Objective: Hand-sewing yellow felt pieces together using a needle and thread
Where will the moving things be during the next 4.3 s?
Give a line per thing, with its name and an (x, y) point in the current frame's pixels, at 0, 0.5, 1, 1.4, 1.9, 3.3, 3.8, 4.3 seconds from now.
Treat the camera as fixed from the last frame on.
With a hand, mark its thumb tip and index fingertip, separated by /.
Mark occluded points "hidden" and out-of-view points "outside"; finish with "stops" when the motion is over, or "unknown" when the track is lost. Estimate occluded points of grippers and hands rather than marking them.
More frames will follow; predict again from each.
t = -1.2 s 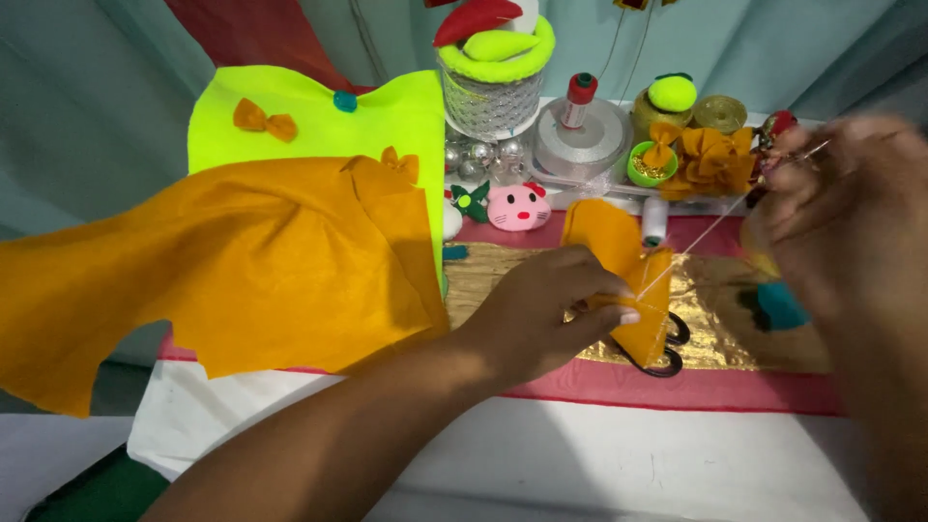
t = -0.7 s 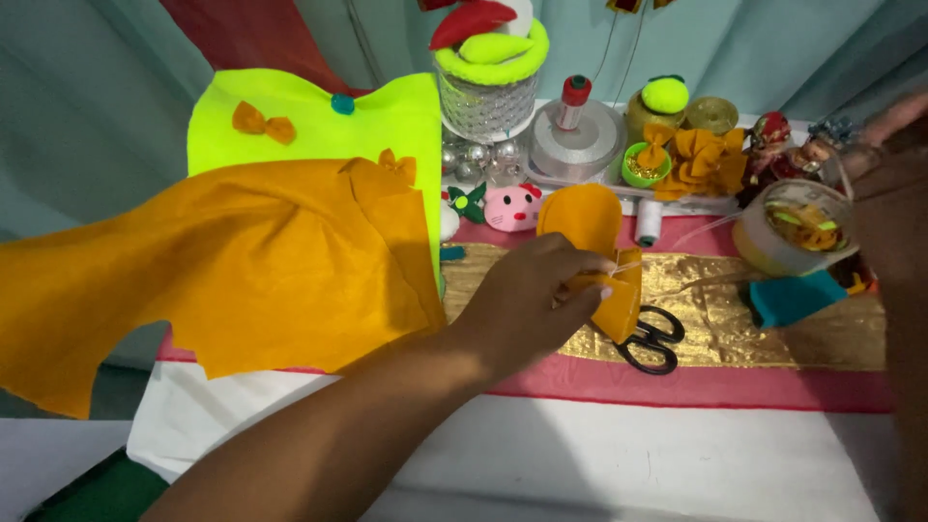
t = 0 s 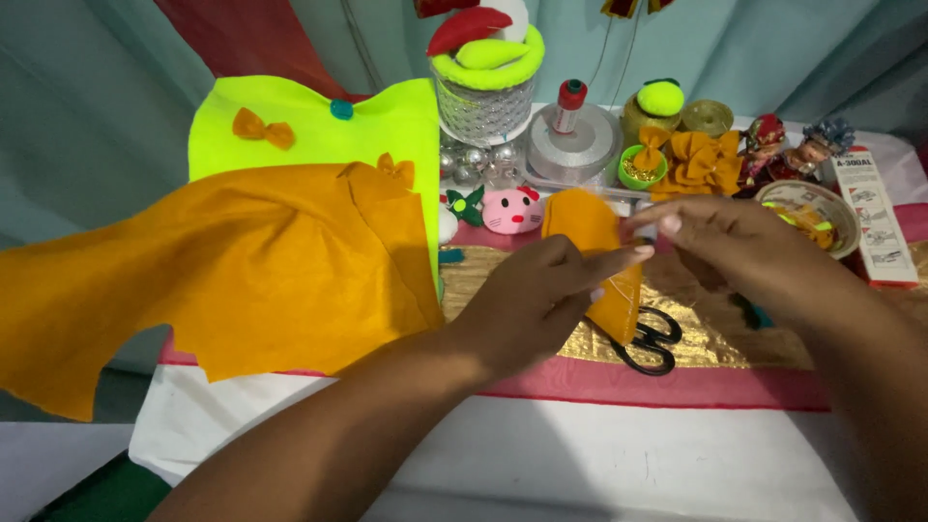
small yellow felt pieces: (596, 249) (583, 246) (574, 241) (547, 217) (550, 213) (563, 229) (562, 227) (554, 222)
needle with white thread: (638, 229) (646, 242) (615, 259) (586, 345) (596, 414) (596, 270) (599, 271) (611, 278)
left hand: (586, 291)/(636, 251) (601, 287)/(608, 258) (592, 279)/(594, 263) (574, 251)/(581, 245) (573, 241)/(575, 241) (586, 267)/(596, 258) (592, 272)/(602, 262) (575, 249)/(581, 248)
right hand: (664, 225)/(632, 228) (657, 263)/(647, 248) (637, 271)/(618, 263) (606, 365)/(589, 367) (602, 441)/(594, 440) (603, 270)/(601, 316) (603, 274)/(599, 312) (593, 316)/(596, 271)

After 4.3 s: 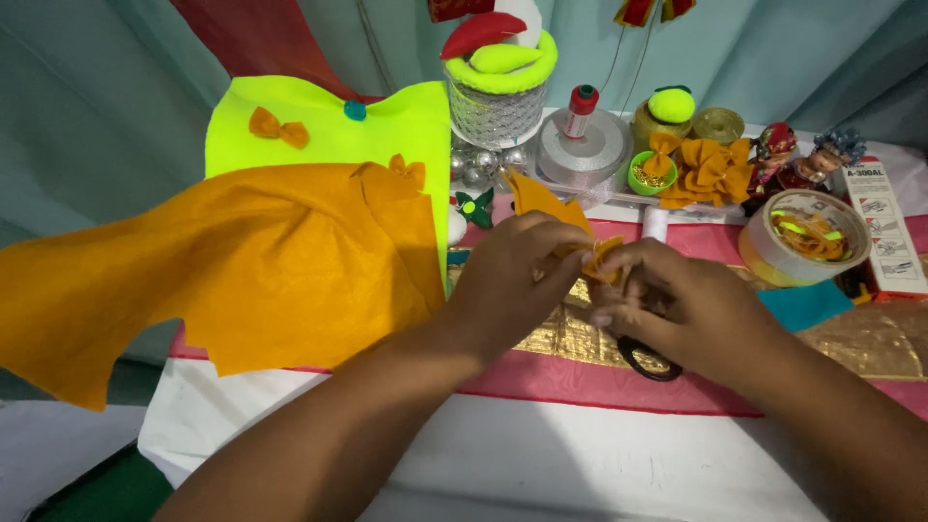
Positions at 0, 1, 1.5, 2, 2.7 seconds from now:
small yellow felt pieces: (566, 225) (570, 229) (575, 231) (585, 239) (584, 241)
needle with white thread: (621, 281) (612, 302) (604, 274) stops
left hand: (587, 252)/(592, 251) (591, 268)/(593, 266) (593, 266)/(594, 264) (603, 283)/(602, 274) (604, 282)/(601, 274)
right hand: (602, 319)/(605, 275) (588, 324)/(632, 310) (610, 301)/(632, 305) (612, 288)/(635, 270) (608, 284)/(629, 236)

